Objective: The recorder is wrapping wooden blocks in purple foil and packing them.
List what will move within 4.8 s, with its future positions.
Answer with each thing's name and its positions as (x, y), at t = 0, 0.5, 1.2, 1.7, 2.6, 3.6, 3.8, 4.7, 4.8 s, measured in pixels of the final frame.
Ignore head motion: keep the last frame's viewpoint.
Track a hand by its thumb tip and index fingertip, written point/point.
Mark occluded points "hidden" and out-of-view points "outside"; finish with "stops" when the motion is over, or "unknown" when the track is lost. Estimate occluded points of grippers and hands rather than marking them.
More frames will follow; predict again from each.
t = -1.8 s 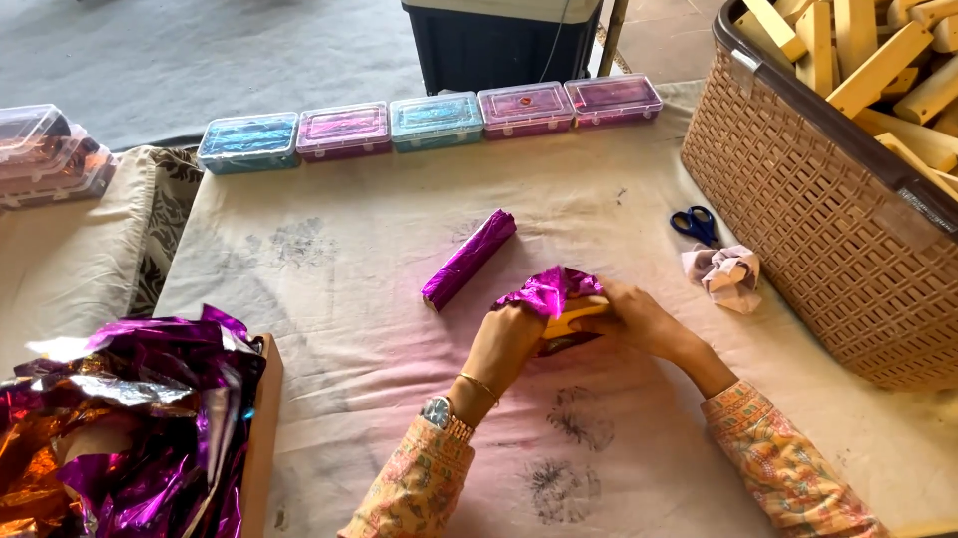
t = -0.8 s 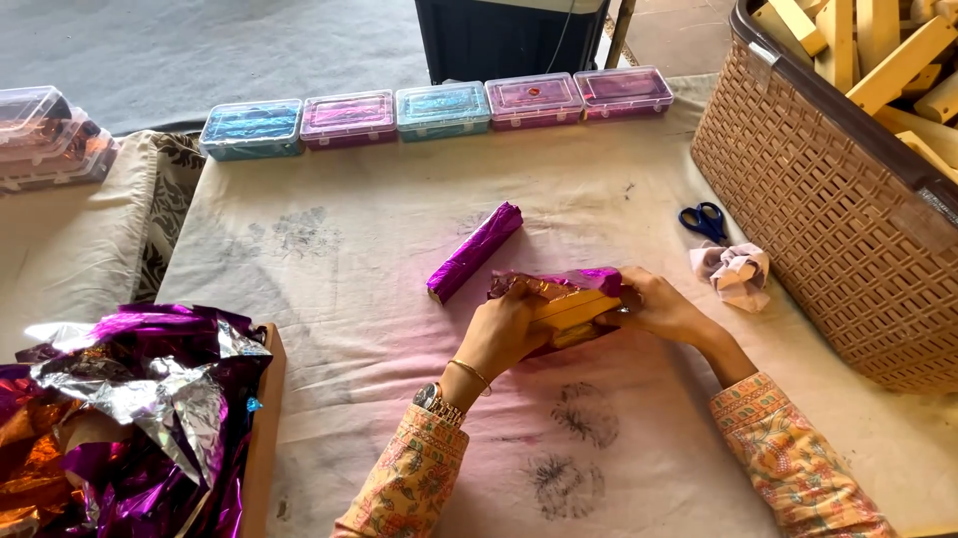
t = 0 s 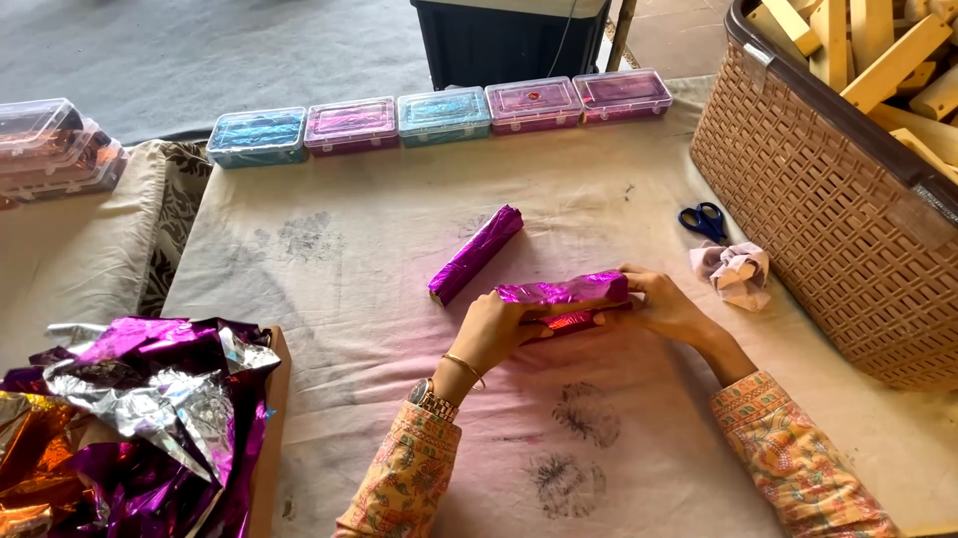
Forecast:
left hand: (551, 329)/(547, 306) (556, 319)/(564, 306) (550, 332)/(548, 302) (556, 332)/(545, 301) (556, 320)/(537, 299) (543, 328)/(533, 298) (544, 326)/(531, 296) (496, 292)/(472, 279) (501, 290)/(478, 264)
right hand: (599, 322)/(596, 292) (597, 315)/(595, 296) (591, 301)/(585, 283) (595, 325)/(585, 293) (590, 319)/(585, 282) (591, 306)/(589, 282) (598, 320)/(588, 283) stops

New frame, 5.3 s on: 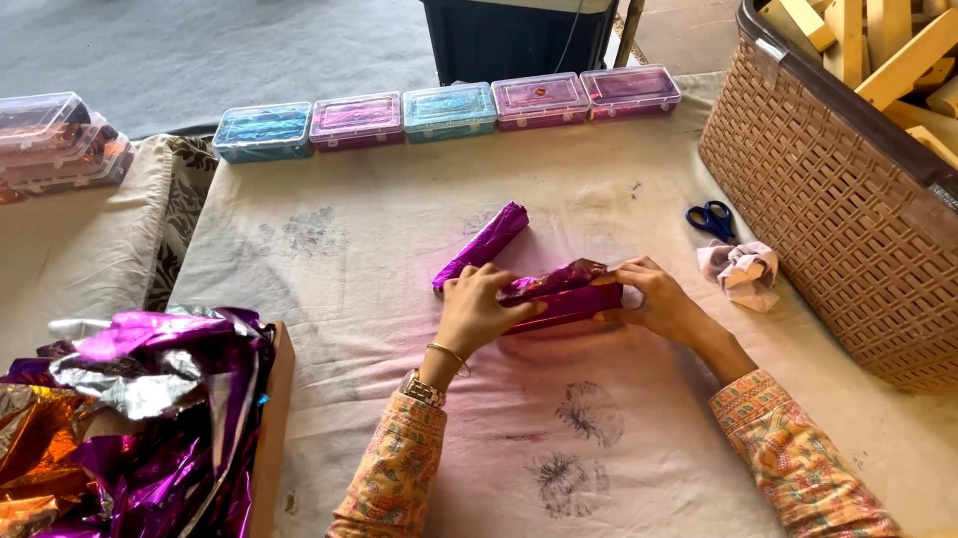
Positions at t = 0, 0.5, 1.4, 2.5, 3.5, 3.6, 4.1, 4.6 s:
wooden block with purple foil wrapping: (555, 302) (559, 305) (560, 307) (559, 305) (544, 288) (529, 276) (506, 261) (516, 253)
crumpled pale pink cloth: (739, 273) (739, 273) (739, 273) (739, 273) (739, 273) (739, 273) (739, 273) (717, 255)
left hand: (532, 305)/(518, 282) (551, 322)/(541, 299) (541, 304)/(539, 315) (536, 298)/(539, 293) (523, 300)/(514, 293) (512, 292)/(502, 283) (503, 282)/(485, 269) (535, 279)/(511, 234)
right hand: (601, 319)/(595, 283) (604, 319)/(595, 283) (606, 301)/(596, 277) (598, 317)/(591, 286) (588, 296)/(592, 254) (586, 299)/(593, 253) (588, 298)/(591, 255) (704, 260)/(720, 231)

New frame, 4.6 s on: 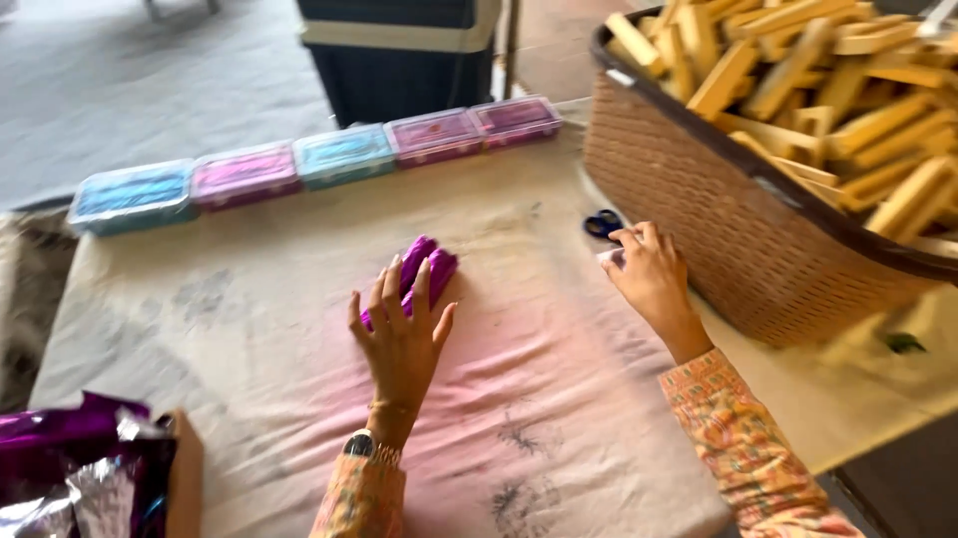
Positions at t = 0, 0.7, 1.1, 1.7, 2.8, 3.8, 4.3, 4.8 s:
crumpled pale pink cloth: (614, 260) (527, 382) (535, 378) (531, 373) (534, 376) (529, 373) (472, 349) (543, 277)
slotted wooden block: hidden hidden hidden (693, 76) (436, 326) stops
slotted wooden block: hidden hidden hidden hidden (914, 42) (769, 6) (499, 345) (499, 345)
left hand: (452, 307)/(420, 266) (510, 353)/(519, 328) (527, 349)/(509, 329) (522, 341)/(503, 322) (525, 350)/(504, 330) (524, 343)/(507, 326) (431, 325)/(418, 302) (507, 334)/(486, 310)
right hand: (603, 266)/(612, 239) (865, 71)/(856, 75) (803, 67)/(754, 64) (682, 131)/(701, 105) (955, 87)/(906, 46) (851, 103)/(858, 89) (513, 336)/(505, 312) (558, 281)/(545, 264)

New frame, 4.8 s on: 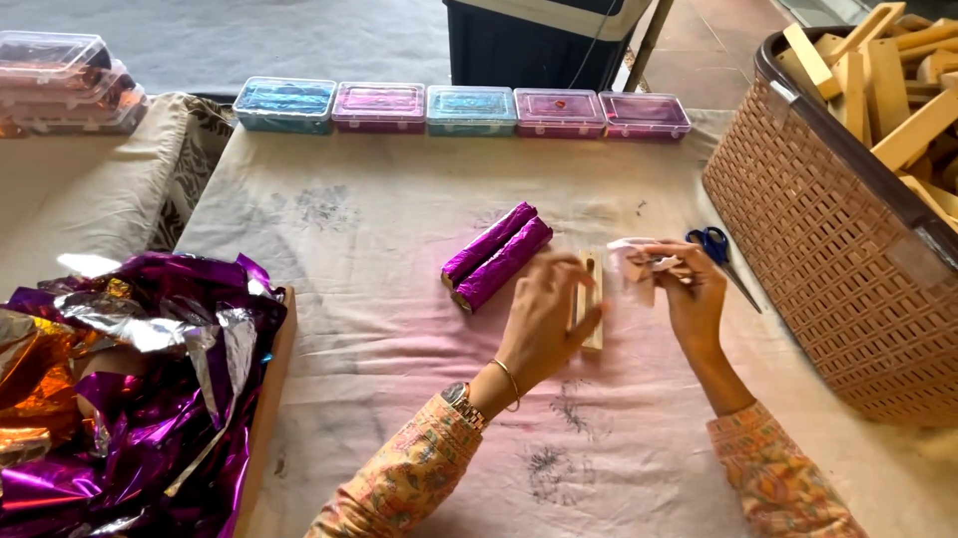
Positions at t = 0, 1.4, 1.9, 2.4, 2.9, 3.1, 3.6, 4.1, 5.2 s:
crumpled pale pink cloth: (641, 263) (578, 291) (575, 317) (535, 327) (534, 337) (583, 288) (579, 288) (586, 293) (543, 322)
slotted wooden block: (591, 303) (552, 312) (552, 302) (559, 298) (561, 302) (550, 313) (548, 310) (546, 313) (555, 304)
left hand: (596, 307)/(579, 279) (546, 350)/(530, 293) stops
right hand: (652, 272)/(645, 251) (583, 306)/(572, 285) (568, 322)/(553, 301) (549, 343)/(536, 323) (554, 343)/(538, 329) (595, 300)/(585, 287) (582, 315)/(571, 294) (579, 324)/(567, 303) (550, 352)/(530, 329)

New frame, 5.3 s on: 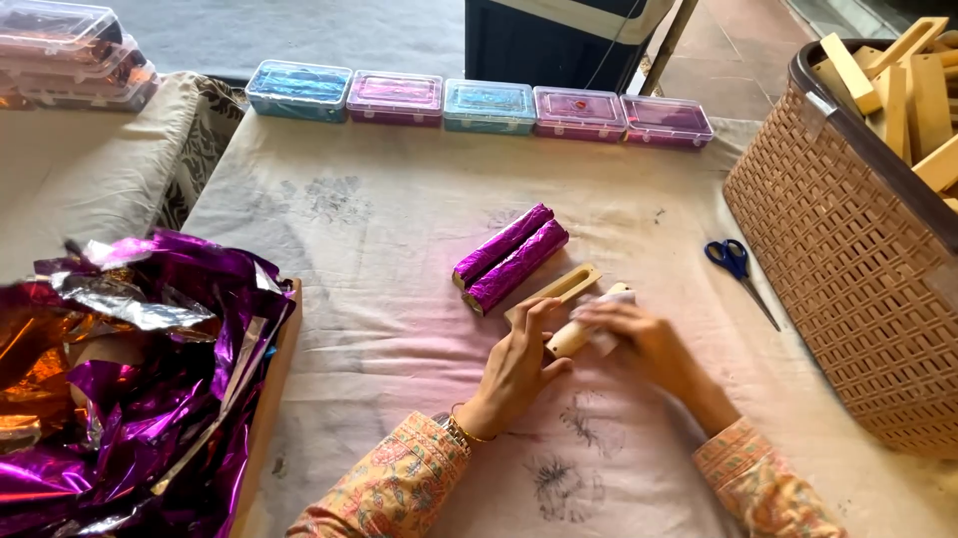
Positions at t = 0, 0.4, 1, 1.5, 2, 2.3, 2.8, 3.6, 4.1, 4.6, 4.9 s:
crumpled pale pink cloth: (605, 320) (582, 334) (565, 339) (570, 331) (612, 304) (580, 333) (591, 326) (623, 314) (609, 315) (595, 334) (631, 313)
slotted wooden block: (588, 321) (589, 316) (598, 308) (597, 307) (585, 313) (612, 318) (591, 319) stops
left hand: (572, 363)/(554, 297) (574, 360)/(549, 298) (554, 348)/(543, 297) (558, 347)/(537, 301) (556, 338)/(538, 298) (566, 347)/(550, 309) (560, 354)/(544, 317) (565, 359)/(543, 317) (564, 357)/(539, 308) stops
right hand: (597, 341)/(581, 316) (588, 350)/(569, 324) (576, 349)/(564, 320) (579, 350)/(566, 322) (619, 315)/(602, 292) (592, 347)/(573, 326) (600, 336)/(586, 322) (624, 321)/(614, 302) (602, 335)/(594, 301) (591, 341)/(588, 325) (624, 317)/(619, 301)

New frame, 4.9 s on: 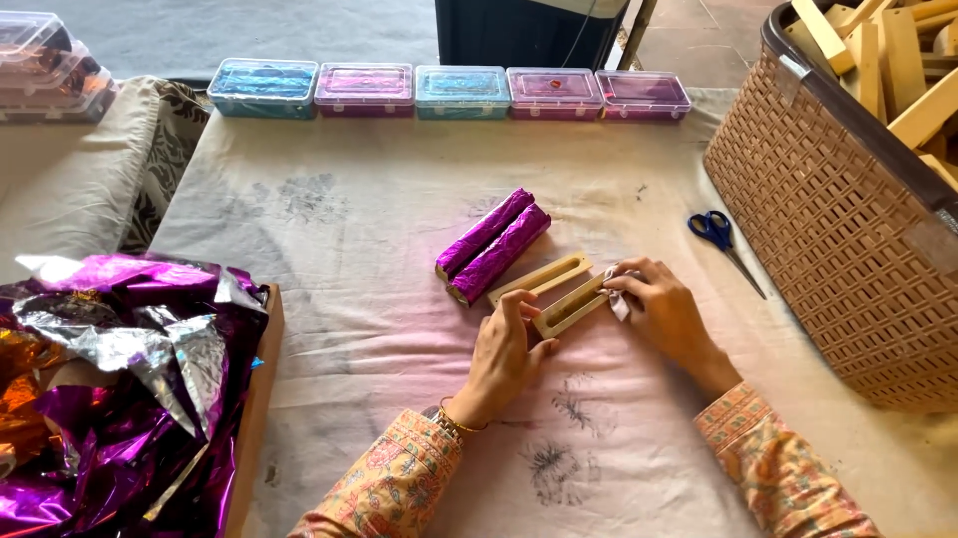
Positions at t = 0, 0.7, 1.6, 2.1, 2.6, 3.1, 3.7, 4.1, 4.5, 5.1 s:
crumpled pale pink cloth: (617, 293) (555, 322) (582, 301) (607, 304) (658, 269) (547, 325) (589, 295) (568, 294) (561, 302) (561, 309)
slotted wooden block: (540, 278) (540, 278) (540, 278) (540, 278) (557, 289) (579, 296) (561, 307) stops
slotted wooden block: (576, 303) (584, 292) (573, 292) (576, 300) (640, 238) stops
left hand: (554, 341)/(527, 294) (553, 338)/(528, 293) (550, 330)/(537, 303) (551, 323)/(541, 298) (531, 313)/(531, 295) (552, 341)/(533, 281) (552, 340)/(533, 276) (552, 337)/(527, 273) (547, 339)/(537, 297) (547, 337)/(543, 293)
right hand: (610, 297)/(604, 282) (566, 330)/(547, 306) (579, 312)/(563, 280) (622, 298)/(606, 275) (677, 275)/(668, 243) (565, 336)/(558, 317) (595, 312)/(587, 291) (586, 319)/(568, 293) (581, 319)/(562, 296) (588, 323)/(569, 304)

